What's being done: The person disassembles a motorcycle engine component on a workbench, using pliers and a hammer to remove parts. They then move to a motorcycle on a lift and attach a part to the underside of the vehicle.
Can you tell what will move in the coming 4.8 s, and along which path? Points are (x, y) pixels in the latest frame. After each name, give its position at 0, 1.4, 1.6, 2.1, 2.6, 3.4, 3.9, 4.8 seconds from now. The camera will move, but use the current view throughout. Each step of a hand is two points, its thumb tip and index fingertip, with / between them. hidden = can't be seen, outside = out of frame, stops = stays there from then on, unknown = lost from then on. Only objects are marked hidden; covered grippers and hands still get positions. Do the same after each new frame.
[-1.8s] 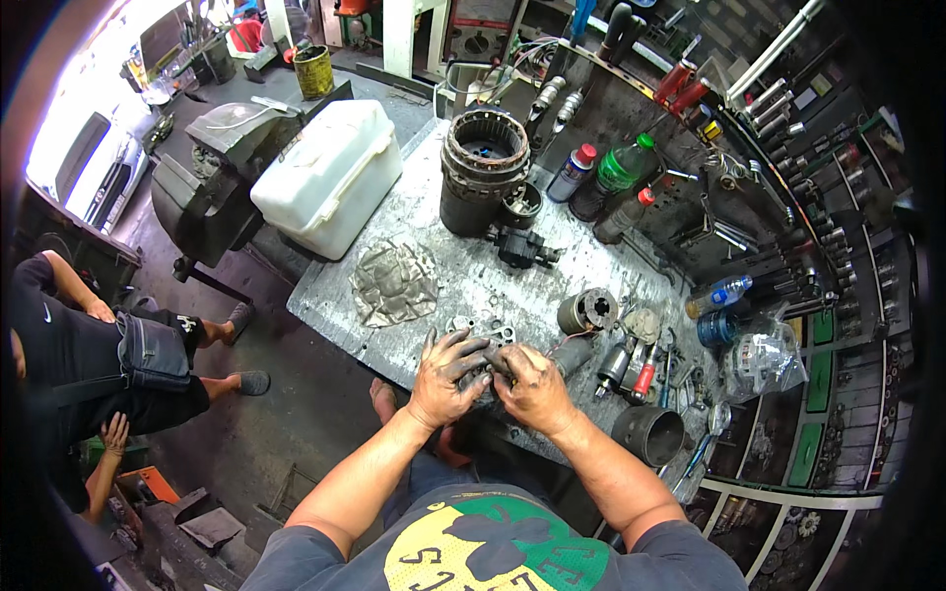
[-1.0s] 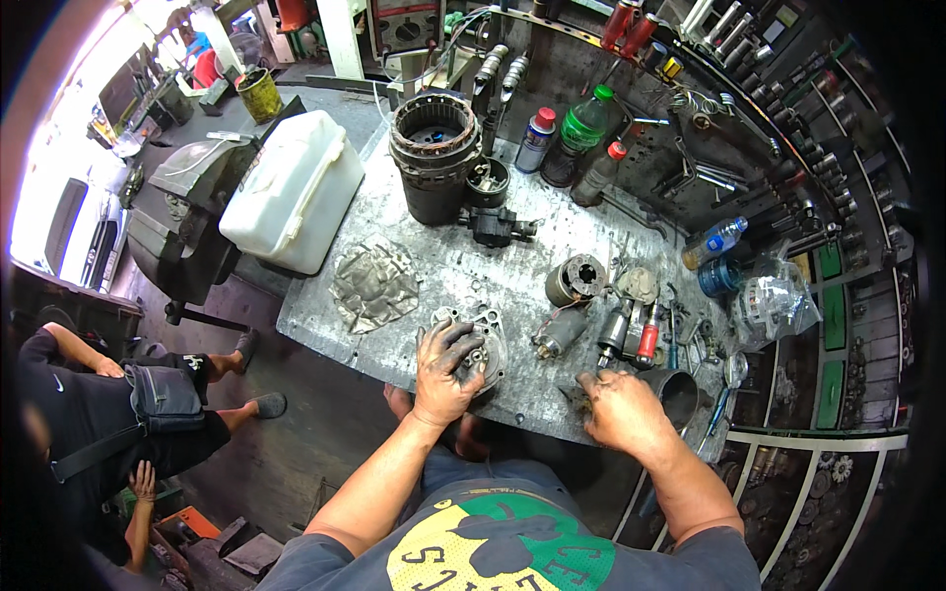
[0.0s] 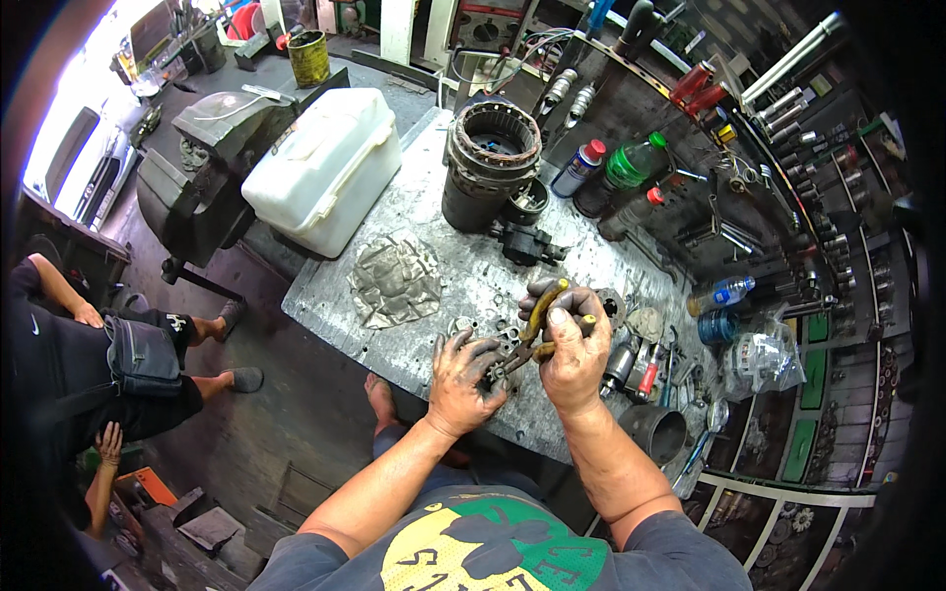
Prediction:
metal starter motor housing with pinion gear: (485, 359) (489, 360) (483, 359) (483, 360) (480, 360) (467, 367) (460, 350) (457, 341)
yellow-handled pliers: (541, 328) (492, 319) (538, 290) (545, 329) (540, 339) (568, 428) (554, 420) (554, 420)
claw hammer with blue grip: hidden hidden hidden hidden hidden (661, 498) (651, 473) (707, 480)
left hand: (503, 383)/(498, 355) (501, 390)/(496, 363) (501, 388)/(499, 360) (500, 387)/(498, 357) (502, 386)/(498, 357) (463, 392)/(451, 339) (468, 405)/(439, 342) (477, 386)/(423, 342)
right hand: (556, 309)/(550, 301) (465, 251)/(475, 264) (547, 252)/(534, 231) (533, 324)/(520, 291) (531, 344)/(518, 307) (521, 431)/(532, 399) (644, 469)/(662, 469) (704, 475)/(696, 469)

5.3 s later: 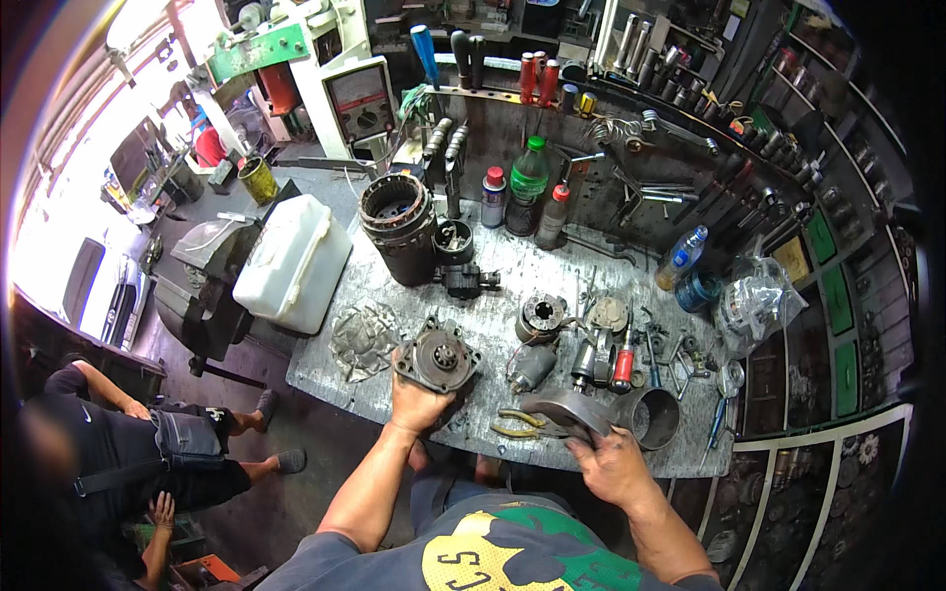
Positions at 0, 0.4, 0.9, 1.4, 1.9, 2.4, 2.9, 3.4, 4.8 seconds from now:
metal starter motor housing with pinion gear: (439, 359) (452, 387) (452, 391) (457, 392) (462, 389) (443, 387) (350, 456) (264, 458) (162, 272)
claw hammer with blue grip: (579, 421) (554, 404) (531, 411) (546, 401) (536, 409) (569, 394) (463, 387) (476, 411) (476, 411)
steel vise handle bar: (229, 374) (229, 374) (229, 374) (229, 374) (229, 374) hidden hidden hidden (269, 394)
left hand: (462, 385)/(449, 350) (476, 422)/(448, 366) (473, 422)/(454, 372) (482, 422)/(471, 375) (484, 427)/(464, 376) (458, 424)/(447, 384) (316, 455)/(340, 432) (203, 436)/(256, 455) (149, 266)/(174, 264)
right hand: (572, 446)/(574, 432) (539, 433)/(545, 402) (526, 434)/(531, 418) (528, 435)/(534, 422) (542, 442)/(531, 418) (562, 423)/(565, 394) (473, 413)/(466, 377) (271, 417)/(256, 429) (261, 391)/(276, 383)

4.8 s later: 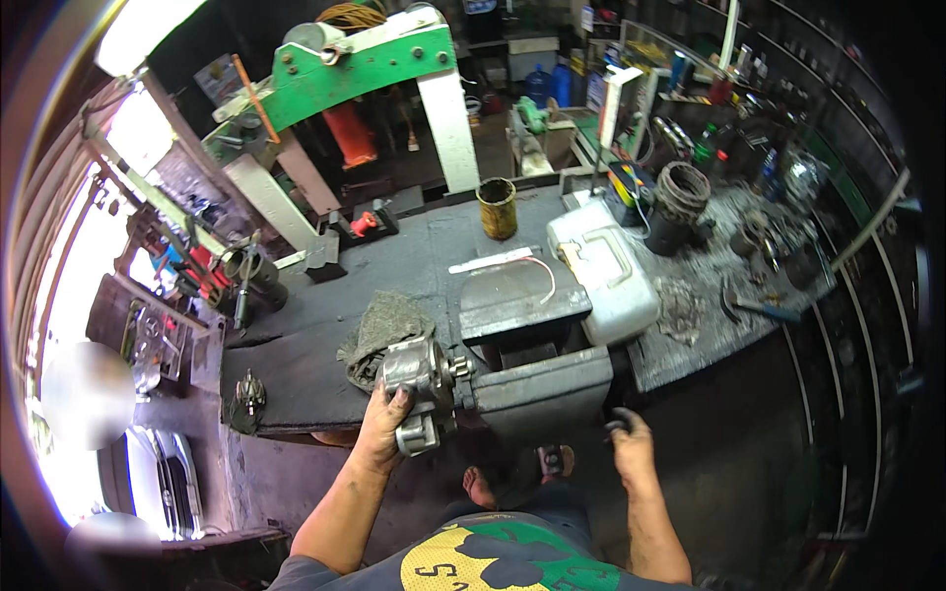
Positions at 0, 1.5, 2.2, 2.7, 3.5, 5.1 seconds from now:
metal starter motor housing with pinion gear: (423, 387) (432, 364) stops
steel vise handle bar: (618, 426) (605, 429) (483, 453) (450, 450) (494, 445) (484, 439)
left hand: (403, 389)/(424, 367) (415, 347)/(442, 353) (416, 343)/(443, 348) (414, 339)/(439, 348) (415, 338)/(440, 347) (418, 338)/(444, 342)
right hand: (610, 429)/(613, 412) (539, 490)/(552, 454) (485, 498)/(495, 464) (483, 502)/(486, 463) (495, 467)/(487, 451) (467, 437)/(461, 437)

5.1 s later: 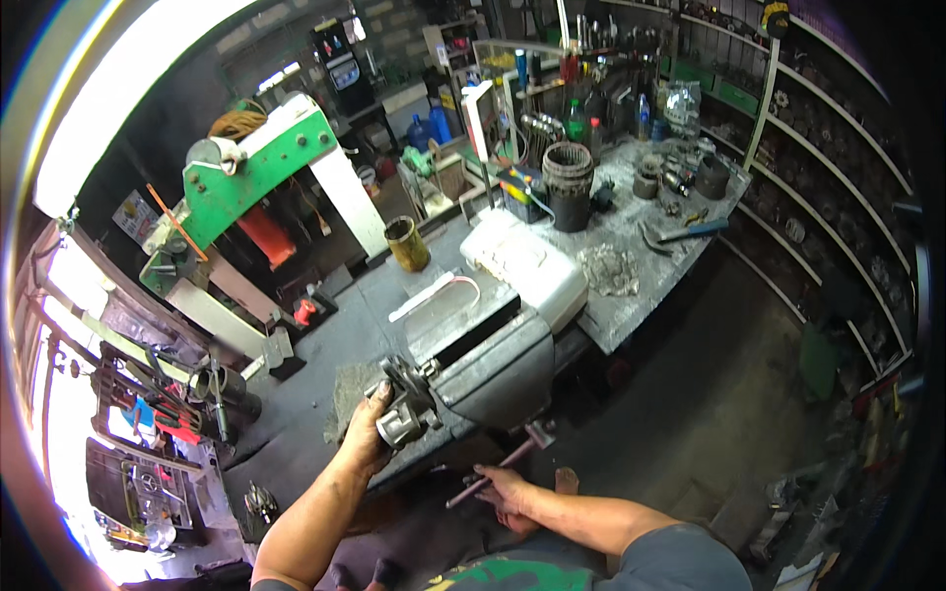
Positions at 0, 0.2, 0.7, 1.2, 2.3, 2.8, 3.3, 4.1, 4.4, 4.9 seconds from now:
metal starter motor housing with pinion gear: (405, 403) (407, 405) (416, 393) (415, 393) (399, 405) (404, 384) stops
steel vise handle bar: (495, 468) (513, 461) (517, 457) (603, 372) (599, 379) (614, 365) stops
large blue-handled screwdriver: (522, 69) (522, 69) (522, 69) (522, 69) (522, 69) (522, 69) (522, 69) (523, 17) (664, 155) (659, 294)
left hand: (382, 382)/(407, 380) (393, 402)/(397, 381) (416, 427)/(379, 380) (416, 472)/(390, 445) (400, 437)/(364, 420) (445, 500)/(425, 514) (536, 528)/(519, 540) (683, 462)/(665, 478) (733, 232)/(676, 229) (682, 265)/(651, 261)
right hand: (472, 467)/(468, 469) (517, 457)/(520, 445) (545, 433)/(562, 421) (656, 306)/(663, 308) (631, 307)/(643, 309) (648, 324)/(635, 302) (659, 182)/(646, 164) outside (675, 133)/(658, 113) (567, 65)/(563, 56)

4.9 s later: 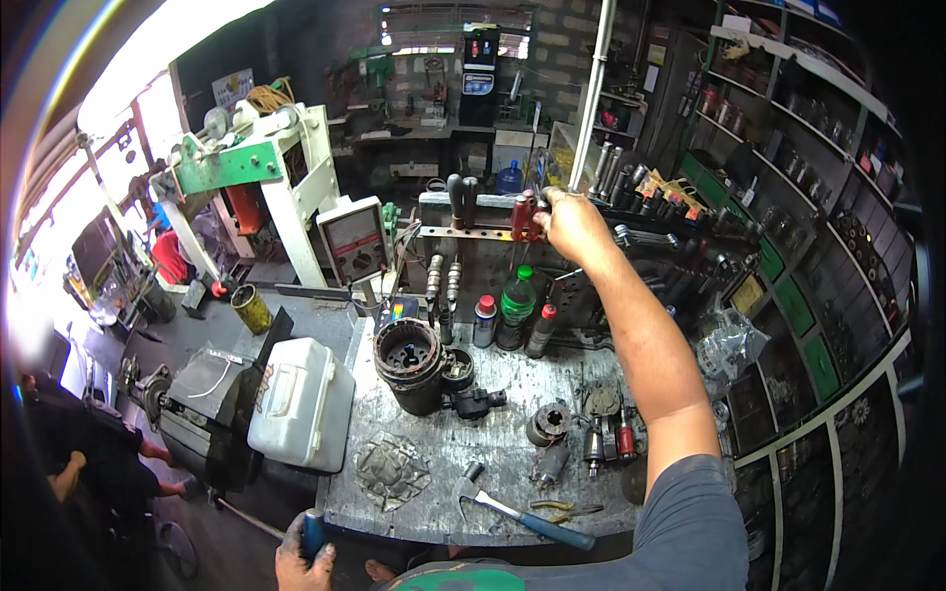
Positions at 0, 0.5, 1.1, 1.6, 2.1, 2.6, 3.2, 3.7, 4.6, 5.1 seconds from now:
large blue-handled screwdriver: (312, 535) (286, 548) (293, 533) (386, 561) (404, 581) outside outside (198, 502) (132, 329) (135, 328)
red-handled screwdriver: (540, 219) (566, 185) (547, 399) (421, 562) (433, 573) outside outside (240, 476) (342, 484) (342, 484)
slim blue-handled screwdriver: hidden hidden hidden (669, 455) (623, 443) (587, 432) (399, 459) (410, 478) stops
left hand: (330, 547)/(312, 513) (305, 556)/(282, 526) (327, 547)/(318, 527) (404, 579)/(400, 565) (421, 590)/(410, 575) outside outside (186, 497)/(179, 475) (114, 309)/(132, 310) (125, 309)/(139, 323)
right hand: (537, 217)/(550, 199) (573, 166)/(581, 166) (564, 408)/(574, 385) (546, 545)/(559, 520) (650, 435)/(655, 428) (585, 451)/(585, 429) (384, 473)/(399, 450) (248, 504)/(244, 462) (499, 508)/(518, 499) (517, 509)/(530, 491)

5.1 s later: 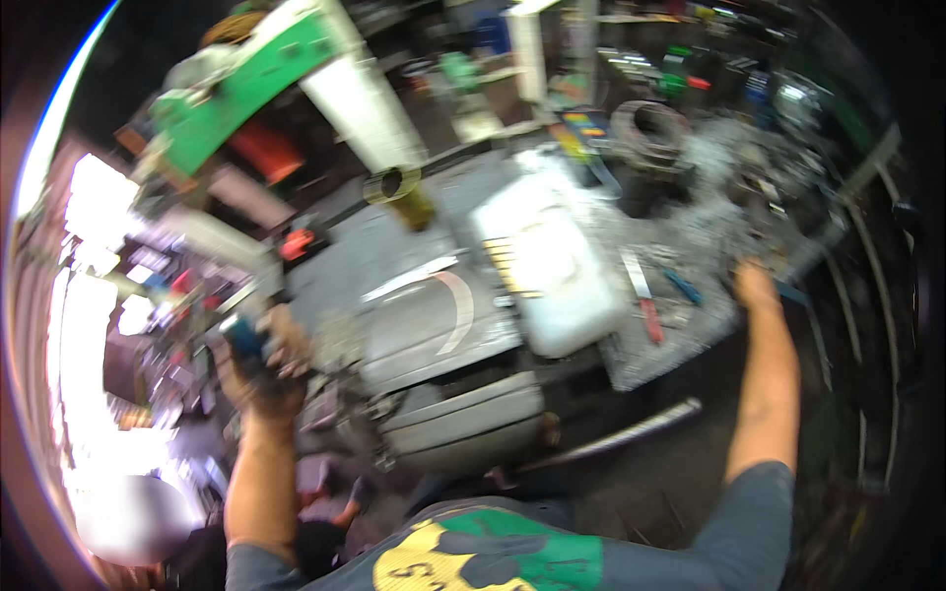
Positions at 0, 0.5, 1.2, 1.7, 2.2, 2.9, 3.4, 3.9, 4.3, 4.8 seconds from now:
large blue-handled screwdriver: (248, 347) (270, 341) (323, 347) (320, 345) (325, 347) (325, 351) (327, 354) (325, 354) (327, 356) (361, 371)
slim blue-handled screwdriver: (678, 284) (688, 277) (434, 474) (416, 471) (404, 461) (422, 480) (399, 472) (409, 475) (408, 474) hidden
left hand: (215, 325)/(258, 326) (265, 341)/(235, 307) (298, 354)/(324, 335) (301, 347)/(333, 338) (305, 351)/(339, 343) (304, 354)/(337, 348) (304, 357)/(341, 352) (306, 361)/(341, 354) (304, 357)/(341, 354) (344, 358)/(355, 343)
right hand: (746, 275)/(743, 256) (690, 288)/(698, 265) (441, 508)/(450, 465) (408, 513)/(431, 468) (382, 503)/(416, 464) (416, 505)/(424, 452) (379, 507)/(413, 462) (406, 504)/(426, 459) (388, 499)/(421, 461) (428, 506)/(448, 464)

